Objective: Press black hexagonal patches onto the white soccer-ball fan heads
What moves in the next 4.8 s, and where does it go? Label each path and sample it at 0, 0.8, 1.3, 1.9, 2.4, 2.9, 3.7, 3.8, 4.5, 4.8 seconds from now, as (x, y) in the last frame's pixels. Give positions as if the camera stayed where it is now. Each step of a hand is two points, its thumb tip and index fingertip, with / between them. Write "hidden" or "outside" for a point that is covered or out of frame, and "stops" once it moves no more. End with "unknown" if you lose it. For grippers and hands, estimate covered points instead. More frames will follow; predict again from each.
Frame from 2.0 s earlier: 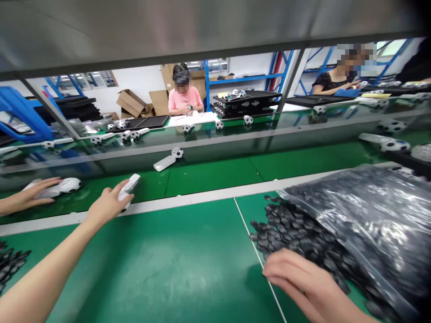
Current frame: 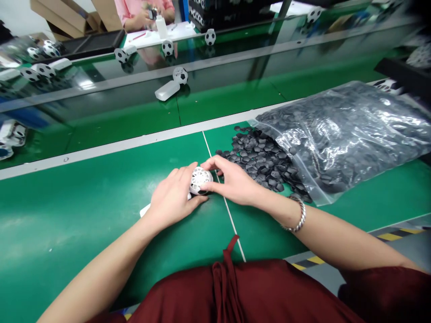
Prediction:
white soccer-ball handheld fan: (185, 190) (177, 185) (179, 178) (178, 177) (177, 177) (178, 177) (180, 167) (181, 167) (185, 166) (188, 168)
black hexagonal patch: hidden hidden hidden hidden hidden hidden hidden (208, 168) (198, 189) (200, 191)
left hand: (208, 195)/(197, 164) (189, 186)/(192, 160) (184, 188)/(199, 165) (205, 194)/(197, 165) (205, 193)/(199, 165) (204, 192)/(199, 170) (201, 192)/(200, 169) (199, 193)/(200, 170) (198, 191)/(200, 170) (200, 195)/(203, 175)
right hand: (203, 185)/(204, 170) (224, 180)/(225, 179) (209, 189)/(206, 190) (202, 193)/(206, 180) (202, 192)/(198, 171) (200, 187)/(199, 169) (215, 161)/(215, 162) (211, 168)/(209, 169) (198, 188)/(203, 187) (203, 183)/(209, 180)

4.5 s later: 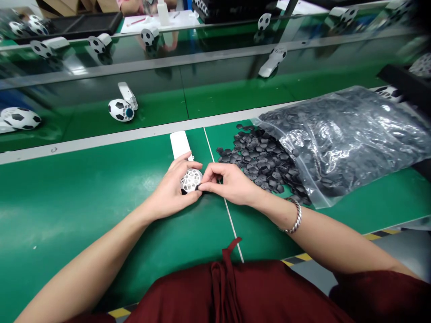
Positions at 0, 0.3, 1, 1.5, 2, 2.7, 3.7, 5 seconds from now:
white soccer-ball handheld fan: (186, 163) (189, 165) (197, 166) (199, 164) (199, 164) (199, 164) (200, 163) (181, 163)
black hexagonal patch: (198, 188) (200, 190) (185, 193) (178, 189) (178, 189) (180, 189) hidden hidden
left hand: (198, 190)/(201, 168) (200, 194)/(204, 173) (188, 198)/(204, 173) (186, 190)/(195, 167) (188, 189)/(196, 167) (190, 189)/(197, 168) (198, 187)/(197, 167) (137, 132)/(164, 142)
right hand: (199, 187)/(204, 186) (203, 182)/(210, 178) (220, 168)/(218, 167) (225, 163)/(214, 166) (213, 168)/(209, 171) (206, 178)/(200, 178) (200, 179)/(196, 182) (202, 204)/(196, 159)

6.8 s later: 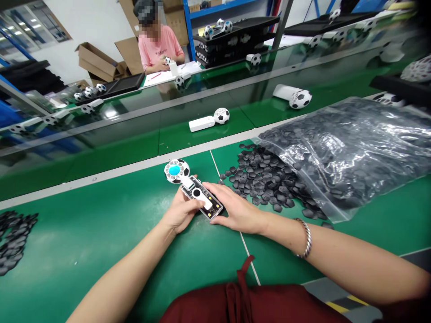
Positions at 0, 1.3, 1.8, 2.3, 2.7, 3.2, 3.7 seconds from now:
white soccer-ball handheld fan: (194, 189) hidden hidden (204, 113) stops

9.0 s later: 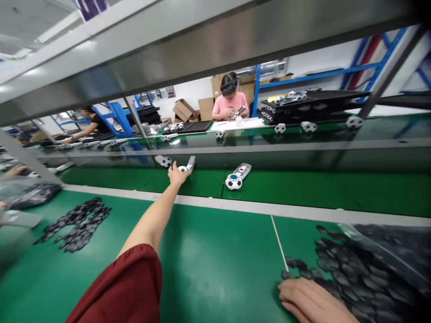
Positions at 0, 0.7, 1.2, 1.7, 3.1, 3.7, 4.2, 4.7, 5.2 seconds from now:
white soccer-ball handheld fan: (187, 167) (212, 248) (201, 258) (239, 269) (221, 242) (227, 246) (227, 247) (229, 247) (235, 250)
black hexagonal patch: hidden hidden hidden hidden (295, 267) (286, 292) (277, 316) (272, 317) (267, 318)
left hand: (186, 170)/(178, 164) (219, 303)/(232, 255) (250, 317)/(229, 270) outside/(271, 268) (234, 270)/(259, 252) (261, 314)/(266, 253) (273, 322)/(271, 264) outside/(271, 270) outside/(274, 273)

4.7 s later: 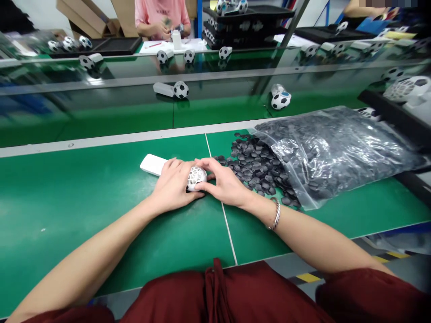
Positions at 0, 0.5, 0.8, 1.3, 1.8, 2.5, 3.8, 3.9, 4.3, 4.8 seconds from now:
white soccer-ball handheld fan: (175, 171) (182, 171) (184, 167) (191, 166) (190, 166) (192, 167) (198, 168) stops
black hexagonal patch: (195, 189) (194, 192) (183, 191) (179, 186) (182, 188) hidden hidden hidden hidden hidden
left hand: (204, 193)/(199, 166) (206, 197)/(200, 167) (193, 196)/(199, 172) (191, 193)/(201, 171) (202, 197)/(202, 170) (197, 191)/(198, 165) (184, 190)/(192, 172) (184, 190)/(192, 172) (196, 190)/(192, 173) (191, 185)/(192, 170)
right hand: (194, 188)/(193, 168) (221, 158)/(219, 157) (223, 162)/(221, 162) (212, 171)/(210, 169) (194, 190)/(194, 188) (203, 165)/(204, 163) (194, 185)/(194, 188) (193, 185)/(193, 188) (192, 183)/(192, 186) (192, 180)/(194, 182)

